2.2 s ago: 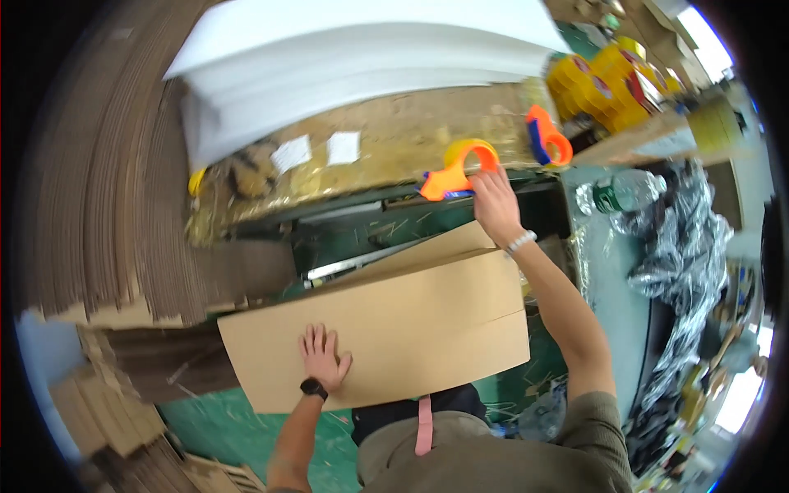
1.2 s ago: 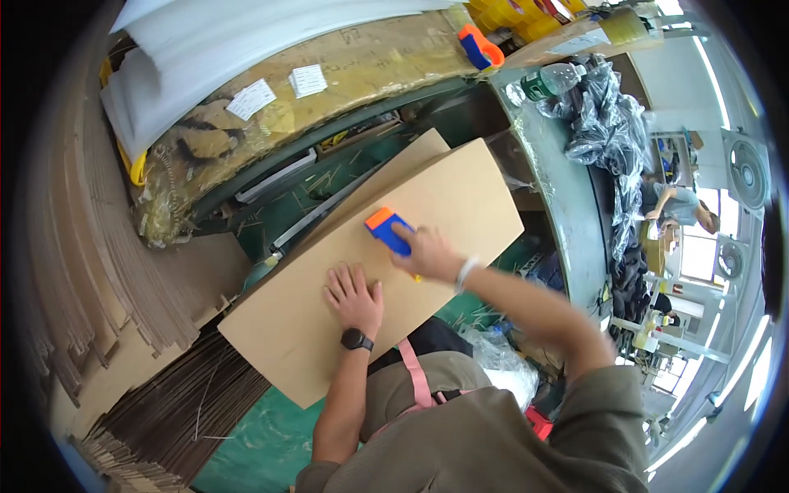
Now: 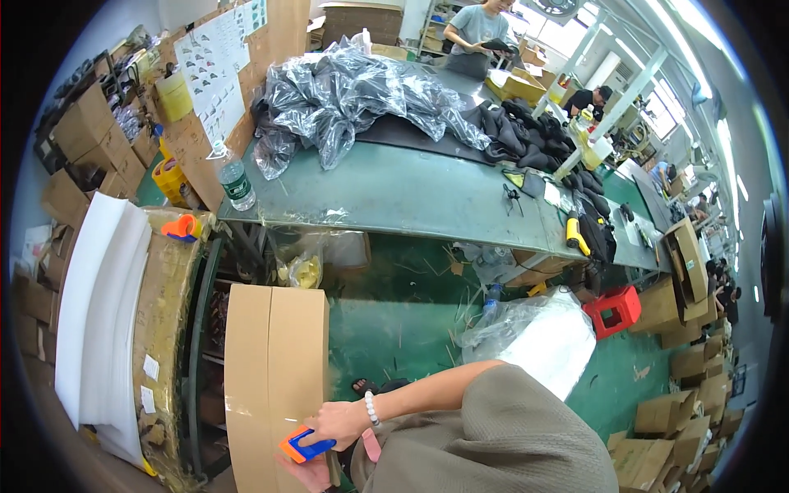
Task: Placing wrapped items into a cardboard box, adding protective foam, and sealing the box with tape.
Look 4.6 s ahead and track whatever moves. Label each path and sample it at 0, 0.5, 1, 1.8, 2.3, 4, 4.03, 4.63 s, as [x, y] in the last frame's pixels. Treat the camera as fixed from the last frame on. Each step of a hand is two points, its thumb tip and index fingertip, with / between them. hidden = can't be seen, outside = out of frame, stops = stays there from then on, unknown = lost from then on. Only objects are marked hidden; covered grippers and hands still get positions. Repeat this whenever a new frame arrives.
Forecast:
orange and blue tape dispenser: [306, 445] [310, 464] [294, 490] outside outside [283, 287] [281, 282] [169, 271]
long cardboard box: [276, 385] [280, 391] [298, 391] [298, 391] [300, 420] [269, 364] stops
left hand: [276, 450]/[292, 430] [288, 471]/[293, 458] [293, 492]/[295, 485] outside outside [264, 335]/[247, 340] [264, 335]/[246, 340] [265, 342]/[248, 347]
right hand: [335, 445]/[303, 443] [337, 458]/[298, 460] [322, 483]/[290, 491] outside outside [291, 286]/[291, 285] [290, 282]/[289, 282] [189, 284]/[177, 274]

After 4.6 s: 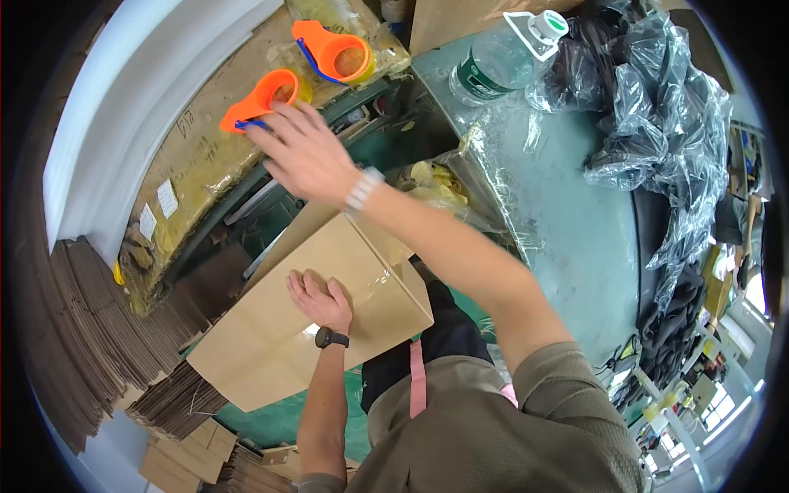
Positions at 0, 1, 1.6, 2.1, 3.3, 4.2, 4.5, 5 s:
orange and blue tape dispenser: [266, 104] [282, 98] stops
long cardboard box: [314, 311] [317, 299] [296, 314] [306, 310] [332, 309] stops
white label sticker: hidden hidden hidden hidden [337, 339] [503, 323] [486, 327] [479, 341]
yellow label backing paper: hidden hidden hidden hidden [337, 339] [503, 323] [486, 327] [479, 341]
left hand: [333, 278]/[308, 268] [319, 279]/[296, 262] [208, 360]/[216, 356] [207, 302]/[196, 295] [326, 358]/[347, 344] [480, 337]/[477, 329] [454, 332]/[453, 324] [453, 350]/[454, 346]
right hand: [285, 159]/[273, 127] [373, 241]/[390, 239] [400, 230]/[428, 228] [385, 262]/[407, 240] [341, 366]/[333, 358] [489, 345]/[482, 336] [473, 355]/[472, 353] [464, 366]/[459, 362]

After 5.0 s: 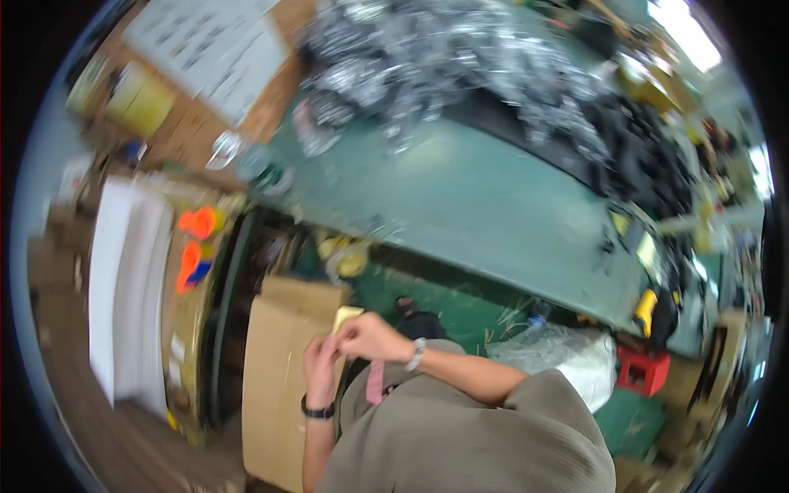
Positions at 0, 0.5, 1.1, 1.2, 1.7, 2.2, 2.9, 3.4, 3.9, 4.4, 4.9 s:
long cardboard box: [286, 388] [286, 388] [286, 388] [286, 388] [286, 388] [286, 388] [293, 368] [290, 397] [287, 451] outside outside
white label sticker: [346, 320] [311, 358] [333, 348] [330, 336] [353, 334] [345, 314] [347, 336] hidden hidden hidden hidden
yellow label backing paper: [346, 320] [334, 289] hidden hidden hidden hidden hidden hidden hidden hidden hidden
left hand: [329, 337]/[337, 336] [313, 373]/[319, 371] [330, 365]/[325, 359] [328, 354]/[322, 346] [345, 349]/[340, 339] [325, 290]/[316, 280] [292, 424]/[285, 423] [285, 474]/[293, 471] [270, 468]/[288, 464] outside outside
right hand: [341, 342]/[341, 343] [348, 281]/[347, 287] [351, 269]/[347, 269] [341, 304]/[337, 297] [357, 334]/[351, 326] [343, 317]/[348, 313] [321, 310]/[337, 307] [320, 294]/[342, 287] [307, 287]/[312, 263] [270, 452]/[285, 420] outside

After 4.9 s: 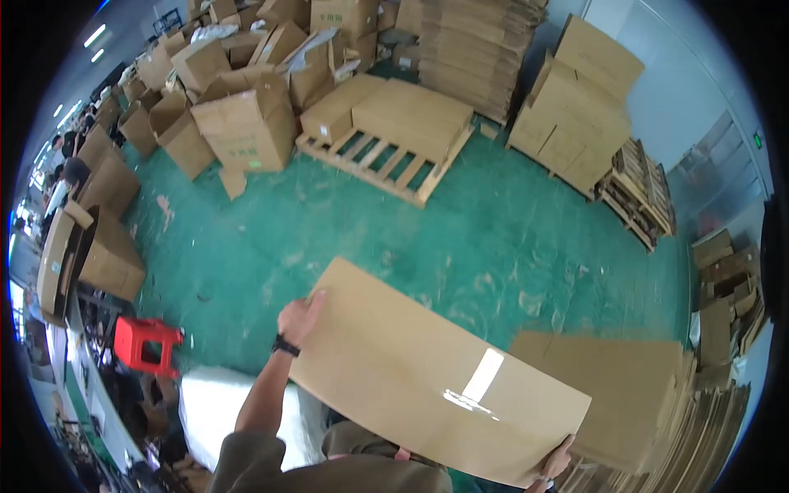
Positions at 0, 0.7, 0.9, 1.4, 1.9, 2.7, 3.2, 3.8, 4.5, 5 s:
long cardboard box: [434, 376] [384, 100] [384, 107] [387, 133] [414, 129] hidden hidden hidden hidden hidden
long cardboard box: [598, 388] [598, 388] [598, 388] [598, 388] [598, 388] [586, 392] [584, 395] outside outside outside
left hand: [322, 292]/[309, 313] [303, 107]/[290, 120] [322, 115]/[313, 124] [345, 143]/[341, 136] [410, 172]/[406, 174] [637, 420]/[655, 412] [625, 437]/[636, 438] outside outside outside
right hand: [578, 431]/[567, 442] [486, 168]/[486, 194] [460, 167]/[461, 186] [430, 169]/[432, 181] [408, 200]/[404, 211] [327, 389]/[323, 381] outside outside unknown

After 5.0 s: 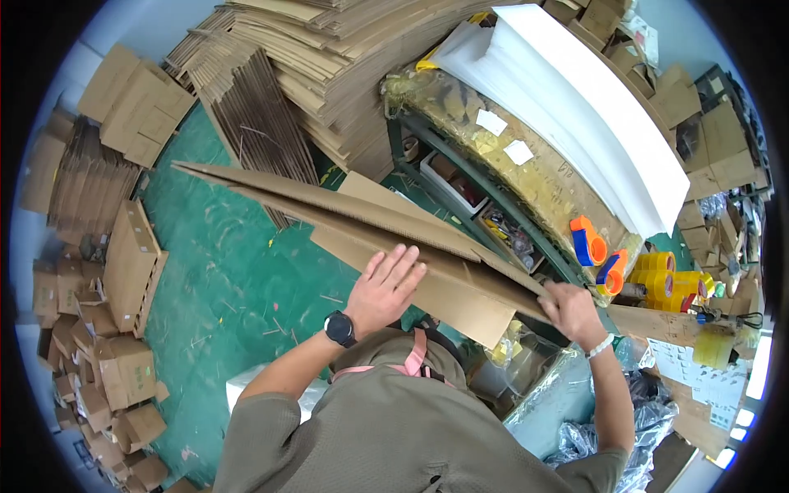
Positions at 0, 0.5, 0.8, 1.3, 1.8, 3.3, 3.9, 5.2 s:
orange and blue tape dispenser: [587, 242] [587, 242] [587, 242] [587, 242] [587, 242] [587, 242] [581, 206] [383, 325]
long cardboard box: [370, 228] [408, 231] [408, 225] [402, 237] [407, 272] [417, 260] [405, 265] [405, 255]
left hand: [413, 290]/[419, 267] [312, 281]/[301, 268] [243, 132]/[240, 110] [260, 164]/[275, 130] [292, 236]/[315, 206] [376, 224]/[381, 192] [390, 235]/[392, 205] [401, 226]/[404, 198]
right hand: [542, 301]/[550, 282] [600, 308]/[603, 322] [584, 310]/[588, 311] [517, 304]/[540, 290] [517, 309]/[530, 288] [471, 259]/[489, 240] [578, 206]/[593, 201] [379, 318]/[392, 322]

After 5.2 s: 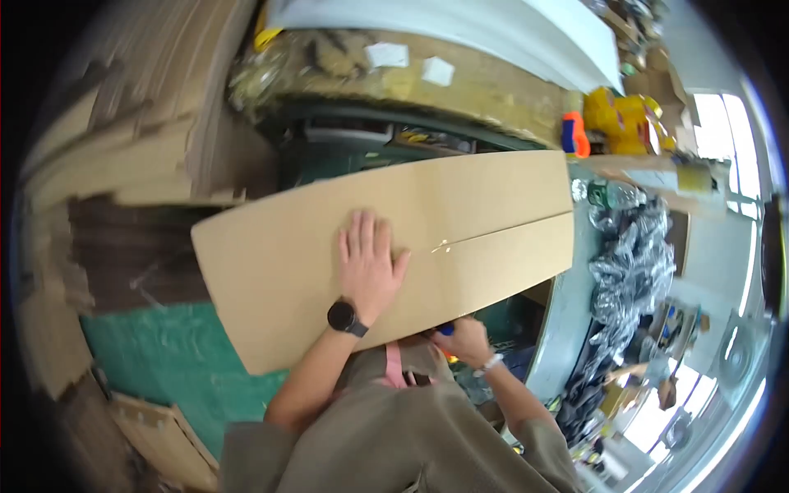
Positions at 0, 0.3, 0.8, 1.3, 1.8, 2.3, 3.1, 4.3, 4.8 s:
orange and blue tape dispenser: [446, 335] [426, 312] [292, 315] [252, 298] [466, 237] [541, 211] [515, 103] [518, 95] [518, 95]
long cardboard box: [394, 253] [361, 241] [361, 241] [350, 247] [360, 259] [437, 233] [470, 221] [436, 269] [443, 248]
left hand: [399, 251]/[378, 221] [338, 290]/[344, 271] [196, 323]/[208, 322] [213, 270]/[217, 261] [203, 285]/[221, 275] [454, 214]/[429, 188] [433, 227]/[416, 197] [209, 410]/[197, 384] [387, 373]/[372, 363]
right hand: [436, 332]/[443, 321] [461, 343]/[432, 318] [326, 336]/[275, 322] [269, 324]/[236, 300] [491, 258]/[456, 235] [567, 220]/[546, 206] [522, 122]/[526, 102] [619, 260]/[604, 247] [527, 301]/[509, 299]

